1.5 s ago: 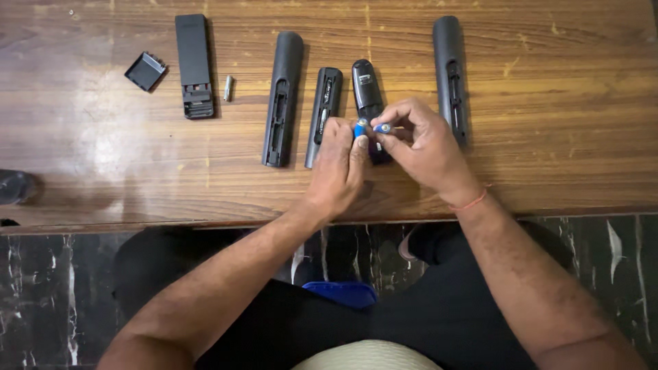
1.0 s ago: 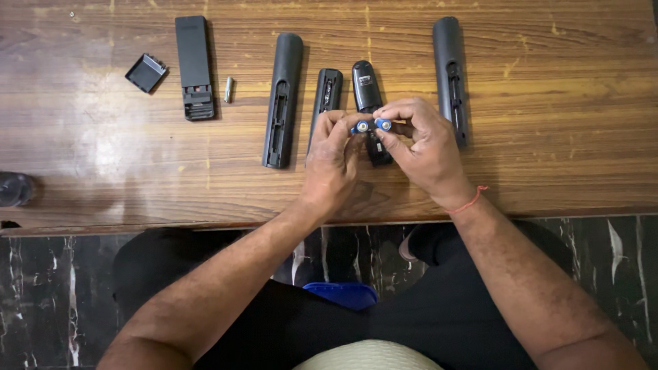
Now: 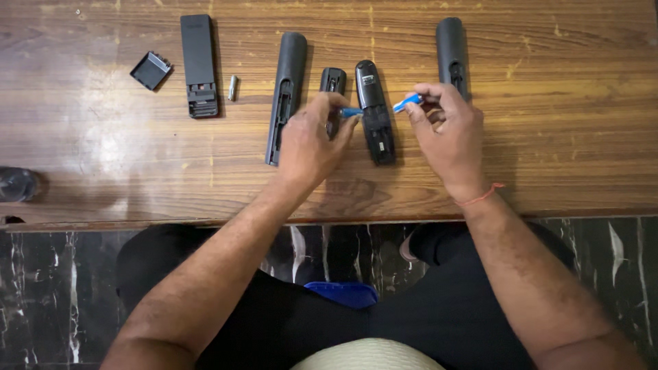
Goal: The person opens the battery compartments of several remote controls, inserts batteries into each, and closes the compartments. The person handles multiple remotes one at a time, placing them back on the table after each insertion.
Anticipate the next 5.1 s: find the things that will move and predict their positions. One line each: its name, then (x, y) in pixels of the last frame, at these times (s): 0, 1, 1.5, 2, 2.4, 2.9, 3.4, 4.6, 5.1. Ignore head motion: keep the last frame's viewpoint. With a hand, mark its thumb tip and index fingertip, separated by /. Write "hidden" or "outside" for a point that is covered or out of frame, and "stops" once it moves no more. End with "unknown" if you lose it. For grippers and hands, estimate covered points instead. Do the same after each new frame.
blue battery: (407, 103) (410, 108) (386, 124) (404, 113) (409, 104) (401, 115) (384, 139) (374, 142) (374, 143)
blue battery: (352, 112) (355, 133) (360, 132) (363, 117) (342, 122) (361, 136) (365, 152) (366, 156) (365, 150)
left hand: (349, 121)/(339, 106) (361, 135)/(351, 129) (368, 134)/(358, 124) (353, 116)/(369, 109) (352, 124)/(345, 116) (364, 141)/(355, 137) (383, 172)/(361, 155) (379, 170)/(366, 153) (364, 160)/(368, 134)
right hand: (408, 105)/(415, 89) (402, 114)/(417, 91) (378, 131)/(389, 114) (417, 105)/(395, 97) (407, 109)/(413, 94) (401, 122)/(402, 106) (384, 145)/(394, 137) (379, 153)/(381, 149) (365, 162)/(365, 142)

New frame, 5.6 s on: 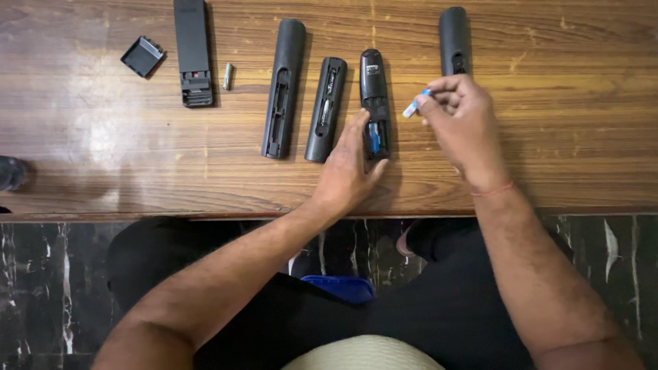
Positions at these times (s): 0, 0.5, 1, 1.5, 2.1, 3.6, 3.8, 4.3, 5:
glossy black curved remote: (375, 103) (379, 101) (380, 103) (380, 104) (406, 96) (412, 88) stops
short black remote: (326, 109) (326, 109) (326, 109) (331, 110) (345, 123) (352, 125) (353, 126) (356, 129) (362, 135)
blue battery: (374, 138) (374, 138) (374, 138) (375, 139) (407, 127) stops
blue battery: (416, 103) (388, 134) (386, 136) (383, 139) (415, 123) stops
slim silver battery: (325, 112) (325, 112) (325, 112) hidden hidden (356, 125) (358, 125) (402, 103) hidden
slim black battery: (331, 83) (331, 83) (331, 83) (334, 85) (352, 97) (351, 96) (353, 97) (358, 101) (372, 104)
left hand: (385, 162)/(364, 110) (381, 164)/(366, 108) (380, 163)/(366, 109) (344, 129)/(318, 82) (357, 132)/(325, 93) (340, 114)/(354, 100) (341, 115)/(354, 98) (344, 114)/(363, 99) (356, 123)/(372, 105)
right hand: (420, 101)/(428, 90) (384, 129)/(391, 117) (386, 136)/(386, 127) (364, 149)/(373, 111) (395, 132)/(420, 106) (363, 148)/(354, 135) (369, 142)/(359, 133) (420, 99)/(412, 91) (372, 121)/(376, 110)

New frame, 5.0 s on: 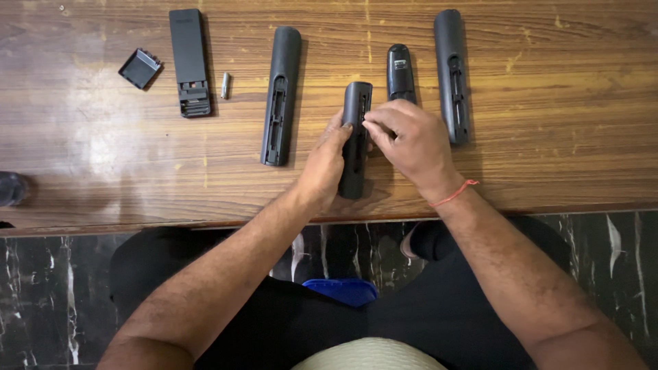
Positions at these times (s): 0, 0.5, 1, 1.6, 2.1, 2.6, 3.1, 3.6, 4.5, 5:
short black remote: (355, 140) (354, 140) (355, 141) (356, 142) (344, 131) (336, 126) (331, 129) stops
slim silver battery: hidden hidden hidden hidden (409, 110) (402, 119) (396, 128) (390, 133) (374, 118) (382, 114)
slim black battery: (364, 109) (364, 110) (365, 113) (368, 114) (392, 168) (376, 166) (366, 118) (356, 123) (351, 121) (350, 116)
left hand: (349, 128)/(365, 110) (349, 126)/(363, 106) (353, 128)/(363, 107) (350, 128)/(364, 114) (334, 115)/(341, 99) (333, 112)/(331, 105) (327, 118)/(312, 90) (354, 131)/(353, 105) (355, 125)/(350, 114) (342, 115)/(345, 105)
right hand: (364, 126)/(368, 115) (363, 127)/(367, 118) (363, 130)/(366, 120) (378, 113)/(378, 105) (383, 91)/(384, 81) (374, 171)/(380, 163) (366, 125)/(366, 115) (361, 130)/(360, 114) (367, 126)/(369, 93) (389, 100)/(376, 100)

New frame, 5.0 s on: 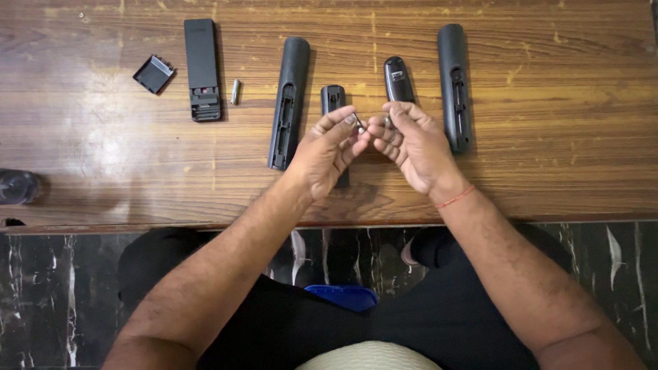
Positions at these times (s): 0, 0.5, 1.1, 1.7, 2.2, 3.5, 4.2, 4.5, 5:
short black remote: (335, 136) (335, 136) (335, 136) (335, 136) (335, 136) (353, 139) stops
slim silver battery: (389, 121) (387, 121) (381, 123) (373, 138) (373, 132) (355, 141) (356, 137) (356, 136) hidden
slim black battery: (358, 122) (358, 127) (359, 126) (363, 140) (313, 102) hidden hidden hidden (355, 126)
left hand: (349, 121)/(352, 112) (352, 119)/(361, 115) (361, 129)/(355, 113) (359, 139)/(357, 142) (320, 101)/(322, 92) (351, 148)/(336, 117) (348, 154)/(332, 112) (349, 153)/(333, 112) (349, 130)/(338, 89)
right hand: (396, 108)/(383, 108) (400, 111)/(385, 110) (377, 129)/(387, 96) (378, 143)/(373, 131) (371, 132)/(376, 114) (358, 152)/(356, 143) (360, 151)/(358, 145) (360, 151)/(361, 147) (367, 137)/(365, 114)

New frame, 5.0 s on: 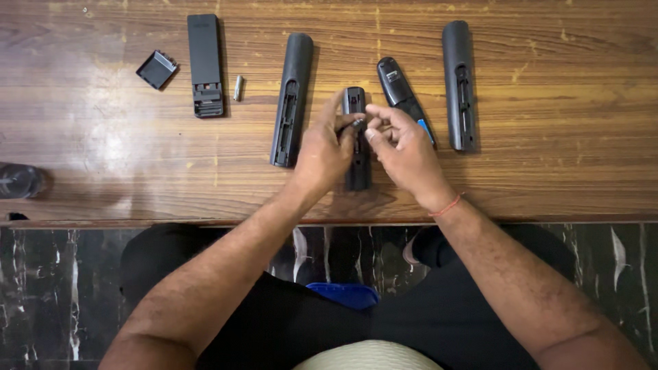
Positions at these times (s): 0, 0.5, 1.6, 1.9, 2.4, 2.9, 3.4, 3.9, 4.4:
short black remote: (357, 139) (357, 139) (354, 135) (361, 135) (359, 134) (360, 135) (355, 112) (365, 115) (360, 120)
slim silver battery: hidden hidden (355, 139) (360, 137) (359, 136) (359, 134) (353, 128) (367, 127) (362, 125)
slim black battery: (357, 124) (364, 123) (382, 132) hidden hidden hidden (396, 106) (393, 99) (395, 100)
left hand: (350, 128)/(340, 87) (351, 138)/(345, 102) (368, 167)/(334, 119) (377, 173)/(338, 125) (368, 175)/(339, 131) (373, 168)/(346, 141) (376, 157)/(353, 134) (383, 146)/(371, 121) (370, 135)/(371, 122)
right hand: (368, 135)/(366, 112) (372, 127)/(372, 122) (393, 122)/(384, 117) (365, 154)/(363, 122) (361, 151)/(360, 121) (362, 148)/(365, 117) (392, 113)/(394, 85) (388, 108)/(391, 99) (393, 103)/(394, 97)

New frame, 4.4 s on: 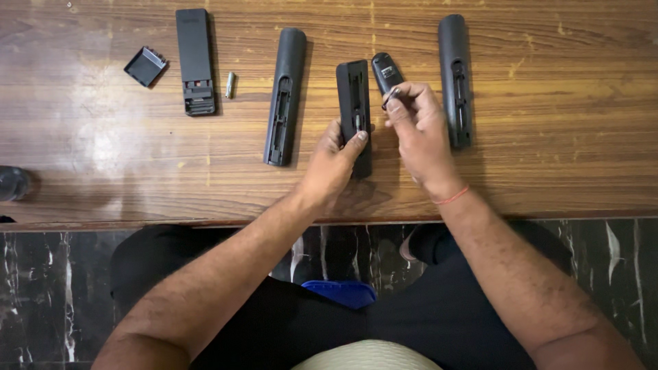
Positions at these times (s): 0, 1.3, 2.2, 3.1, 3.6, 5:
glossy black curved remote: (399, 98) (399, 98) (395, 97) (370, 96) (366, 88) (362, 102)
short black remote: (356, 118) (365, 132) (320, 112) stops
blue battery: hidden hidden (401, 128) (364, 138) (361, 132) hidden
blue battery: hidden hidden (409, 124) (373, 138) (370, 131) hidden
slim black battery: (391, 98) (370, 106) (321, 84) (326, 88) stops
left hand: (366, 133)/(367, 120) (368, 141)/(367, 124) (317, 136)/(317, 91) (352, 126)/(366, 104) (350, 122)/(357, 95) (358, 134)/(358, 110)
right hand: (388, 101)/(389, 94) (369, 120)/(376, 120) (387, 130)/(406, 90) (372, 132)/(376, 114) (365, 147)/(376, 140) (371, 139)/(360, 135)

